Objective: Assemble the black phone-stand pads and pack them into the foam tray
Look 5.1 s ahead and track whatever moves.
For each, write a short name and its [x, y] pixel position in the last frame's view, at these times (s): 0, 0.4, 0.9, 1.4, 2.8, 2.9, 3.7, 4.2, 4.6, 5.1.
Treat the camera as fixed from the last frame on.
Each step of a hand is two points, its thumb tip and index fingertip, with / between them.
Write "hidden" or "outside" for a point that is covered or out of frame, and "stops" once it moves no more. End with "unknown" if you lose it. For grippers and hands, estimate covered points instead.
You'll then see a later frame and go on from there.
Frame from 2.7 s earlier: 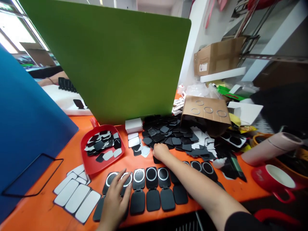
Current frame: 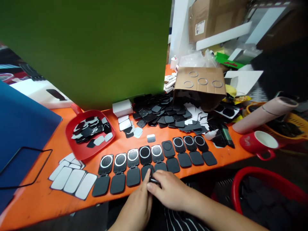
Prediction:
black hinged phone stand: [152, 178] [141, 178] [143, 181] [138, 186] [139, 190] [140, 191] [154, 204] [144, 201] [152, 207] [154, 194]
thin metal pry tool: [155, 182] [144, 178] [147, 177] [150, 176] hidden hidden [163, 197] hidden hidden hidden
left hand: [151, 191]/[153, 173] [146, 178]/[147, 171] [144, 189]/[146, 173] [142, 178]/[144, 173] [139, 195]/[144, 181] [140, 197]/[145, 183] [148, 202]/[152, 190] [142, 187]/[142, 174] [149, 195]/[151, 177] [152, 182]/[156, 175]
right hand: [150, 184]/[152, 186] [146, 175]/[144, 184] [146, 181]/[144, 187] [150, 170]/[148, 181] [144, 179]/[147, 190] [145, 181]/[148, 191] [163, 185]/[163, 203] [177, 181]/[176, 184] [177, 182]/[175, 185] [179, 185]/[175, 182]

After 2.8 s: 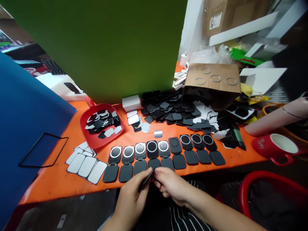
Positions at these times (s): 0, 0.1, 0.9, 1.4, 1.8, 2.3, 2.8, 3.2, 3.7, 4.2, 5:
black hinged phone stand: [148, 179] [148, 181] [162, 194] [152, 190] [159, 196] [161, 185] [143, 181] [144, 169] [151, 165] [166, 165] [166, 168]
small white glue bottle: [221, 135] [221, 135] [221, 135] [221, 135] [221, 135] [221, 135] [221, 135] [221, 135] [221, 135] [223, 134] [178, 140]
thin metal pry tool: hidden hidden [170, 189] hidden hidden hidden hidden [186, 184] stops
left hand: [148, 184]/[152, 172] [148, 186]/[154, 174] [156, 192]/[160, 181] [151, 178]/[150, 166] [157, 185]/[159, 169] [160, 174]/[163, 168] [144, 172]/[147, 164] [143, 162]/[143, 155] [155, 168]/[155, 159] [171, 171]/[171, 158] [169, 177]/[171, 158]
right hand: [153, 170]/[155, 181] [154, 172]/[156, 181] [170, 178]/[171, 194] [183, 176]/[182, 180] [183, 178]/[181, 180] [186, 180]/[181, 177] [159, 176]/[155, 177] [167, 146]/[164, 146] [215, 138]/[211, 137] [224, 129]/[220, 131] [172, 138]/[173, 138]

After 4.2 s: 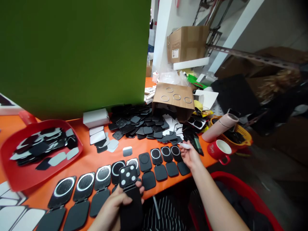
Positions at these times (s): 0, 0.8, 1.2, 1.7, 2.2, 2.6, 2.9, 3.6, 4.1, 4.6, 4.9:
black hinged phone stand: [129, 192] [128, 198] [129, 199] [129, 199] [127, 196] [127, 196] [126, 195] [126, 188] [117, 189] [94, 199] [87, 203]
small white glue bottle: [186, 146] [144, 161] [144, 161] [143, 162] [143, 163] [139, 165] [139, 165] [184, 145] [183, 145] [180, 147] [180, 147]
left hand: [135, 199]/[137, 182] [130, 210]/[135, 183] [130, 210]/[135, 184] [131, 210]/[135, 183] [130, 206]/[133, 181] [130, 206]/[133, 181] [129, 205]/[132, 179] [132, 193]/[132, 176] [123, 191]/[122, 174] [99, 196]/[102, 183] [92, 199]/[97, 185]
right hand: [186, 141]/[183, 143] [135, 160]/[137, 159] [135, 160]/[137, 159] [135, 161]/[137, 159] [136, 161]/[137, 162] [131, 165]/[135, 163] [131, 166]/[134, 163] [183, 144]/[182, 143] [189, 142]/[188, 145] [128, 156]/[127, 150] [129, 153]/[131, 149]

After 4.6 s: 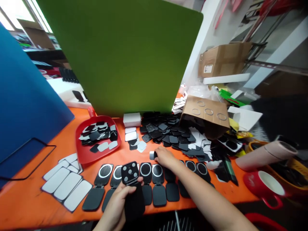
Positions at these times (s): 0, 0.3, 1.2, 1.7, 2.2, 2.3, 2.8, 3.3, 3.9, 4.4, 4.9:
black hinged phone stand: [132, 187] [128, 189] [146, 193] [147, 194] [147, 193] [148, 192] [149, 192] [148, 191] [149, 190] [153, 192] [158, 188]
black square pad: [153, 155] [154, 155] [145, 177] [145, 178] [146, 177] [147, 176] [147, 177] [146, 176] [148, 173] [150, 175] hidden
left hand: [136, 186]/[138, 176] [132, 186]/[135, 176] [150, 193]/[150, 173] [150, 192]/[150, 173] [151, 192]/[151, 172] [152, 192]/[150, 171] [154, 191]/[150, 171] [148, 179]/[148, 169] [147, 175]/[150, 169] [155, 177]/[153, 168] [152, 179]/[158, 187]
right hand: [156, 159]/[155, 153] [157, 156]/[159, 153] [151, 176]/[157, 182] [151, 176]/[157, 182] [151, 175]/[157, 181] [151, 174]/[157, 181] [150, 174]/[158, 179] [150, 167]/[150, 176] [154, 165]/[151, 173] [153, 167]/[152, 174] [166, 204]/[157, 196]

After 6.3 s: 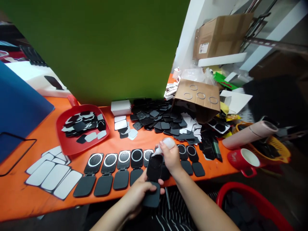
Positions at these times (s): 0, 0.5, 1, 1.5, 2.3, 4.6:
black hinged phone stand: [153, 182] [154, 182] [154, 182] [150, 178] [149, 175] [141, 170]
small white glue bottle: [165, 146] [165, 146] [165, 146] [168, 148] [166, 152] [202, 149]
left hand: [156, 189]/[158, 171] [157, 188]/[156, 167] [157, 188]/[157, 167] [153, 185]/[155, 168] [154, 181]/[154, 166] [148, 171]/[148, 164]
right hand: [161, 143]/[161, 142] [161, 143]/[161, 143] [161, 143]/[161, 143] [165, 144]/[164, 144] [160, 151]/[160, 151] [225, 99]/[222, 104]

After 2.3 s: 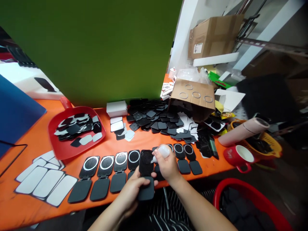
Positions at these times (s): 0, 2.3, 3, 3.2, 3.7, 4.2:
black hinged phone stand: [146, 176] [138, 171] [141, 176] [139, 180] [62, 198] [67, 183]
small white glue bottle: [162, 152] [199, 147] stops
thin silver ring: [208, 99] [214, 99] [137, 160] [134, 164] [62, 178] [70, 169]
left hand: [151, 182]/[151, 167] [144, 172]/[145, 165] [142, 169]/[143, 159] [139, 166]/[143, 160] [68, 183]/[75, 173] [63, 175]/[61, 169]
right hand: [156, 151]/[156, 151] [219, 97]/[217, 103] [146, 152]/[144, 155] [144, 154]/[143, 155] [119, 165]/[122, 170] [130, 149]/[133, 155]

